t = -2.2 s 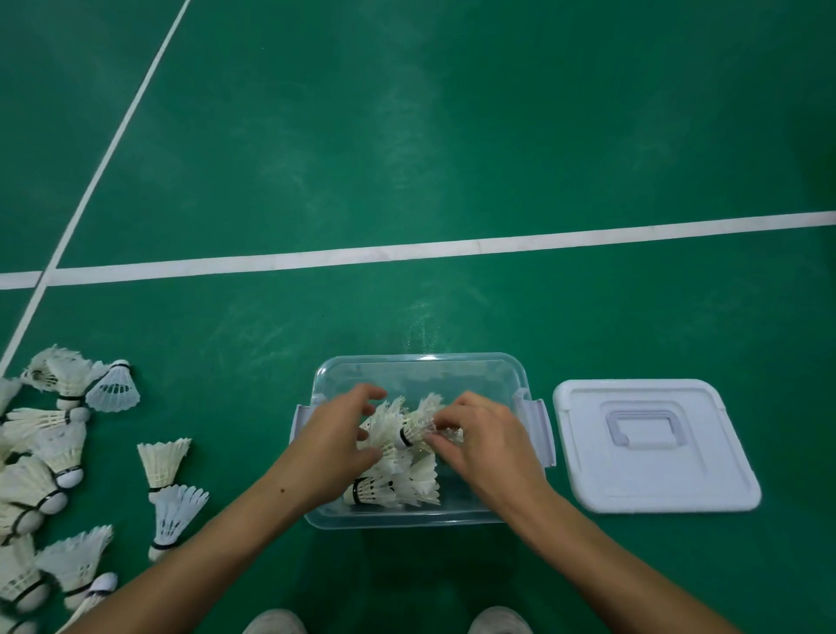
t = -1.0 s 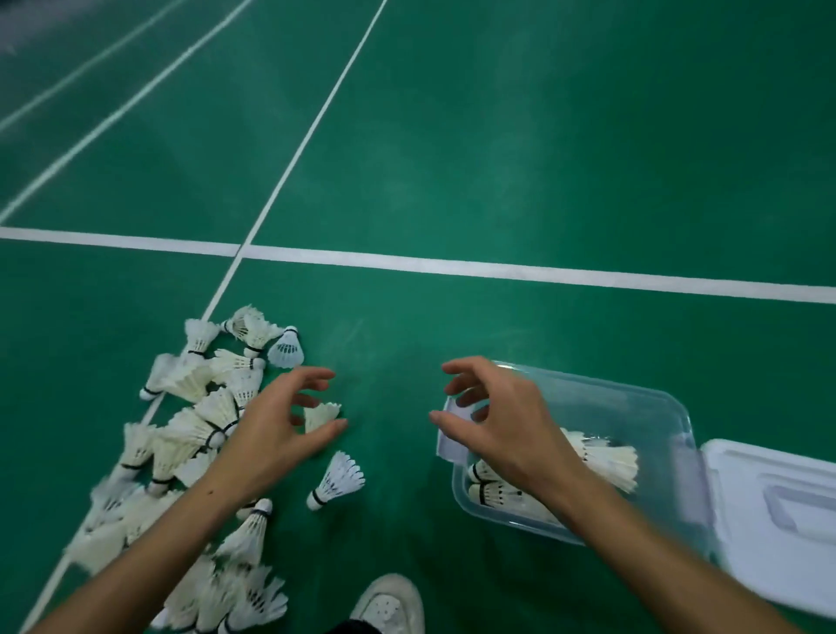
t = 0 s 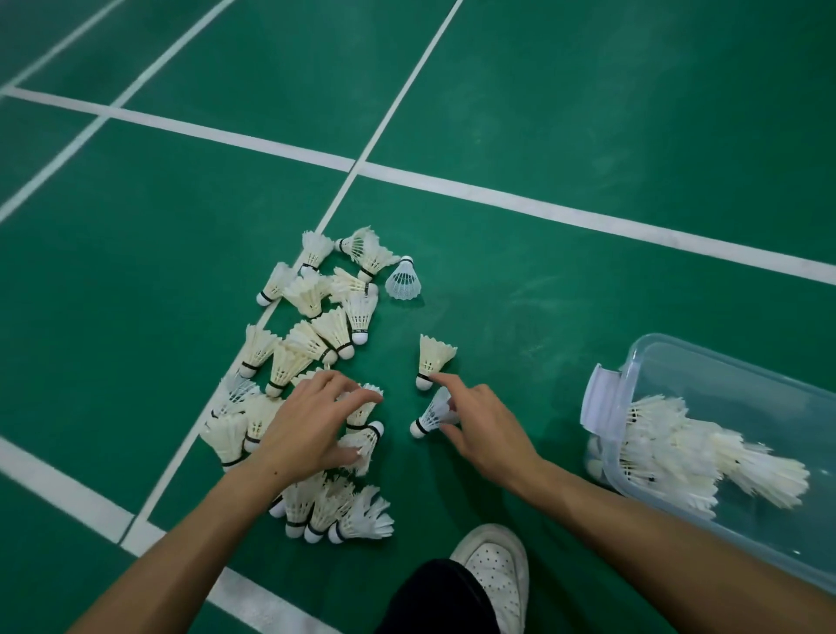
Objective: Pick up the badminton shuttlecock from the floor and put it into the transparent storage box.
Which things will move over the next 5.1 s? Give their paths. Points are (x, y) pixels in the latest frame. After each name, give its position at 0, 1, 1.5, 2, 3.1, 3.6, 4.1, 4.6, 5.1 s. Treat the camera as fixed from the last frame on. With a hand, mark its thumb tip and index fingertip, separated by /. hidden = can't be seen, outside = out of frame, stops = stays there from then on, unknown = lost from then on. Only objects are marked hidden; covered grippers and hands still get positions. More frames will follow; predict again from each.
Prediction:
bluish-white feather shuttlecock: (434, 413) (796, 409) (748, 450) (686, 435) hidden hidden hidden hidden hidden
white feather shuttlecock: (362, 403) (669, 385) (699, 377) (679, 393) (745, 451) hidden hidden hidden (815, 479)
white feather shuttlecock: (362, 446) (681, 426) (708, 413) (730, 408) outside outside (788, 511) (732, 497) (792, 513)
left hand: (360, 462)/(378, 398) (647, 421)/(709, 368) (670, 403)/(718, 397) (703, 402)/(713, 395) outside/(776, 427) (747, 509)/(769, 495) (713, 486)/(721, 481) (724, 485)/(732, 479) (809, 486)/(832, 433)
right hand: (442, 423)/(432, 371) outside (794, 464)/(814, 402) (717, 448)/(729, 391) (805, 462)/outside outside (795, 524)/(802, 449) (722, 509)/(730, 431) (792, 502)/(797, 450)

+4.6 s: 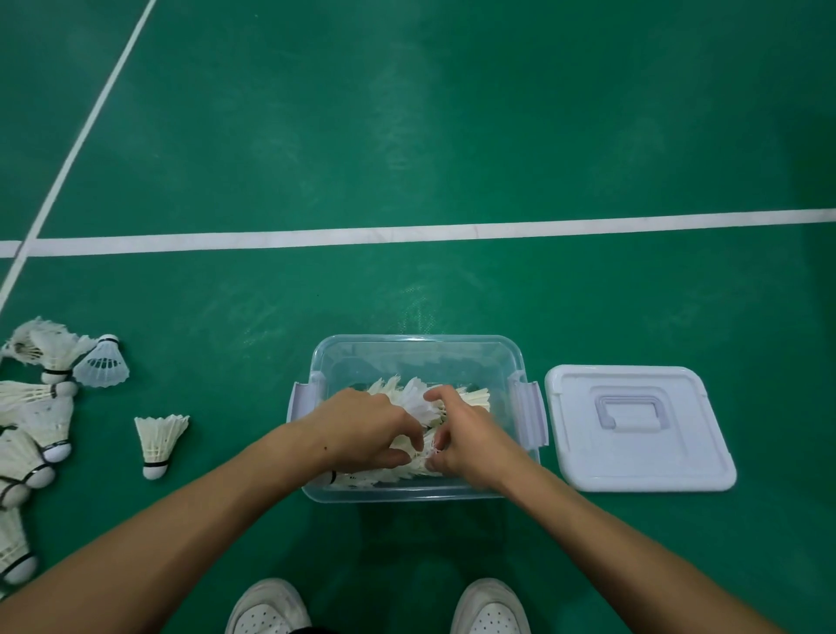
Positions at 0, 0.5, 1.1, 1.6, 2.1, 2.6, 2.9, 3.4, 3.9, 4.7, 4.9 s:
white feather shuttlecock: hidden (427, 423) (421, 414) (480, 427) (475, 435) (474, 441) (449, 442) (441, 456) (443, 456) hidden hidden
left hand: (414, 446)/(428, 435) (426, 431)/(432, 380) (447, 374)/(434, 342) (451, 469)/(458, 422) (435, 452)/(448, 434) (429, 455)/(435, 442) (425, 452)/(426, 440) (426, 447)/(442, 437) (433, 431)/(452, 419) (138, 442)/(122, 405) (17, 504)/(3, 459)
right hand: (427, 464)/(422, 394) (435, 444)/(434, 398) (429, 420)/(441, 365) (483, 430)/(492, 371) (482, 436)/(481, 386) (481, 443)/(478, 390) (451, 452)/(448, 396) (451, 464)/(442, 393) (470, 440)/(464, 387) (214, 409)/(212, 361) (133, 436)/(130, 390)

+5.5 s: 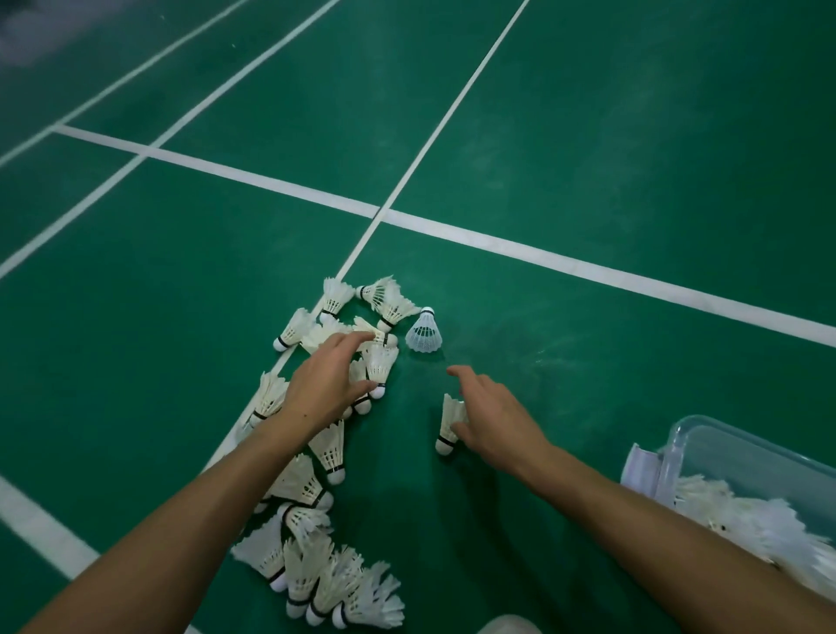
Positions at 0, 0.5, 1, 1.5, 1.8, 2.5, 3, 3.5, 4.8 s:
cream feather shuttlecock: (451, 424) (460, 421) (633, 434) outside outside (800, 573) hidden hidden hidden
white feather shuttlecock: (379, 366) (388, 380) (548, 398) (809, 498) (814, 551) (792, 575) (832, 564) outside outside
cream feather shuttlecock: (358, 391) (370, 409) (512, 416) hidden hidden hidden hidden hidden hidden
left hand: (377, 382)/(372, 333) (398, 391)/(384, 369) (569, 430)/(532, 408) outside/(772, 505) outside/(767, 542) outside/(753, 559) outside/(829, 533) outside outside/(796, 542)
right hand: (460, 421)/(453, 369) (475, 422)/(465, 375) (651, 454)/(675, 378) outside outside (806, 593)/(834, 523) outside outside outside

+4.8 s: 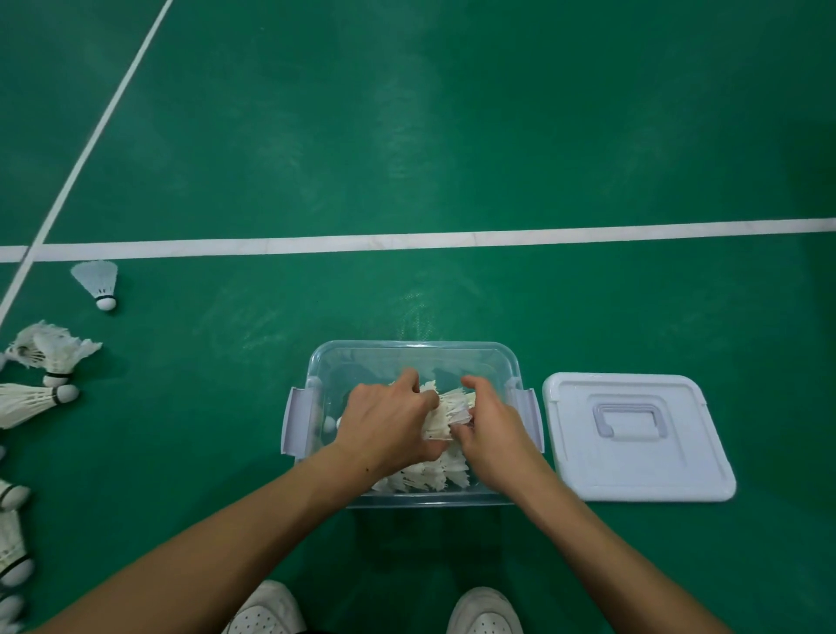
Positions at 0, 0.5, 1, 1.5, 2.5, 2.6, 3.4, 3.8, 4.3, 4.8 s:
cream feather shuttlecock: hidden (386, 432) (382, 423) (361, 464) stops
pale blue shuttlecock: (98, 282) (98, 282) (98, 282) (98, 282) (98, 282) (98, 282) (98, 282) (98, 282) (117, 295) (143, 288)
white feather shuttlecock: (64, 356) (64, 356) (64, 356) (64, 356) (64, 356) (64, 356) (64, 356) (64, 356) (64, 356) (71, 336)
cream feather shuttlecock: (33, 401) (33, 401) (33, 401) (33, 401) (33, 401) (33, 401) (33, 401) (33, 401) (50, 398) (48, 378)
left hand: (455, 440)/(428, 403) (458, 376)/(439, 340) (411, 321)/(422, 333) (330, 306)/(350, 319) (259, 391)/(250, 353) (214, 391)/(206, 354) outside (53, 411)/(39, 324) (73, 404)/(50, 364) (88, 375)/(57, 363)
right hand: (459, 423)/(464, 373) (474, 398)/(464, 357) (413, 428)/(412, 390) (369, 475)/(364, 414) (348, 382)/(373, 326) (310, 373)/(336, 318) (28, 341)/(34, 294) (74, 315)/(75, 275) (123, 304)/(103, 268) (161, 297)/(126, 258)

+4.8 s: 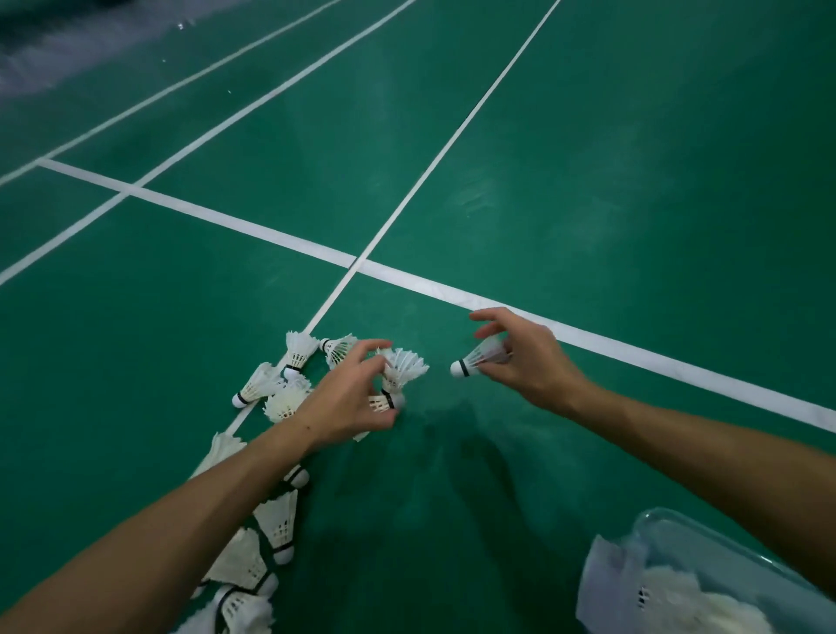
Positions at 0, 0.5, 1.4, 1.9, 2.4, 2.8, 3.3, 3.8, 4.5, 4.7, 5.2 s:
pale blue shuttlecock: (481, 357) outside outside outside outside hidden hidden hidden hidden hidden hidden
white feather shuttlecock: (401, 370) (664, 469) (773, 622) outside outside outside outside outside hidden hidden hidden
cream feather shuttlecock: (380, 405) (631, 536) outside outside outside outside outside outside outside outside hidden
left hand: (402, 412)/(388, 392) (644, 543)/(646, 493) outside outside outside outside outside/(789, 624) outside outside outside outside/(642, 540)
right hand: (485, 367)/(474, 322) (812, 555)/outside outside outside outside outside outside outside outside outside outside/(774, 599)

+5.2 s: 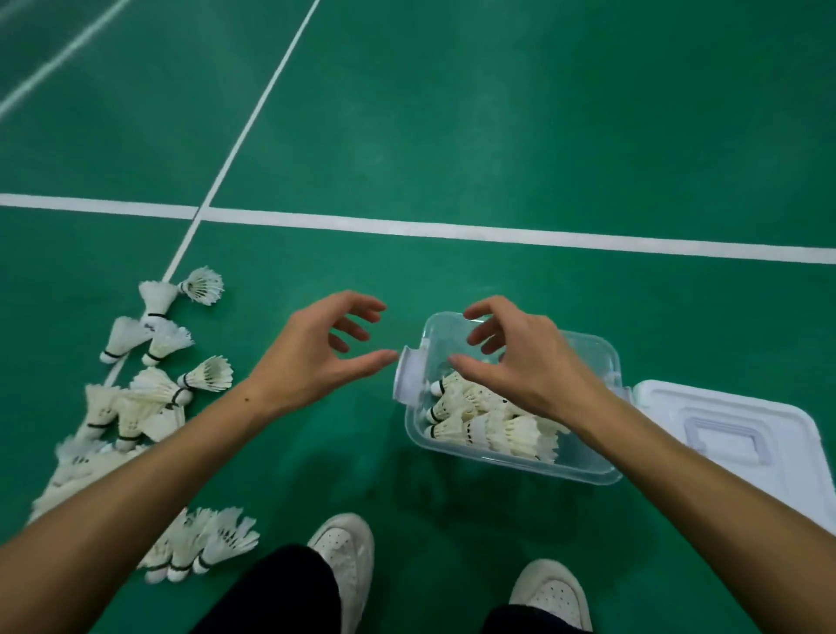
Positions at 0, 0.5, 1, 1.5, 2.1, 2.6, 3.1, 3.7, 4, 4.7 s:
white feather shuttlecock: (227, 539) (227, 539) (227, 539) (228, 517) (389, 357) (532, 369) (575, 421) (531, 437) (537, 435) hidden
bunch of cream feather shuttlecocks: (179, 544) (179, 544) (179, 544) (191, 524) (335, 337) (482, 350) (497, 387) (494, 391) (503, 384) (581, 399)
left hand: (394, 357)/(383, 311) (193, 455)/(181, 404) (151, 563)/(149, 504) (194, 540)/(185, 528) (348, 362)/(328, 358) (497, 375)/(474, 366) (514, 411)/(484, 398) (514, 416)/(488, 401) (523, 406)/(495, 386) (562, 434)/(561, 378)
right hand: (447, 359)/(465, 320) (213, 452)/(226, 399) (163, 560)/(166, 494) (219, 522)/(187, 476) (399, 363)/(380, 305) (547, 373)/(545, 317) (589, 428)/(579, 370) (531, 444)/(527, 391) (545, 432)/(551, 378) (610, 419)/(612, 409)

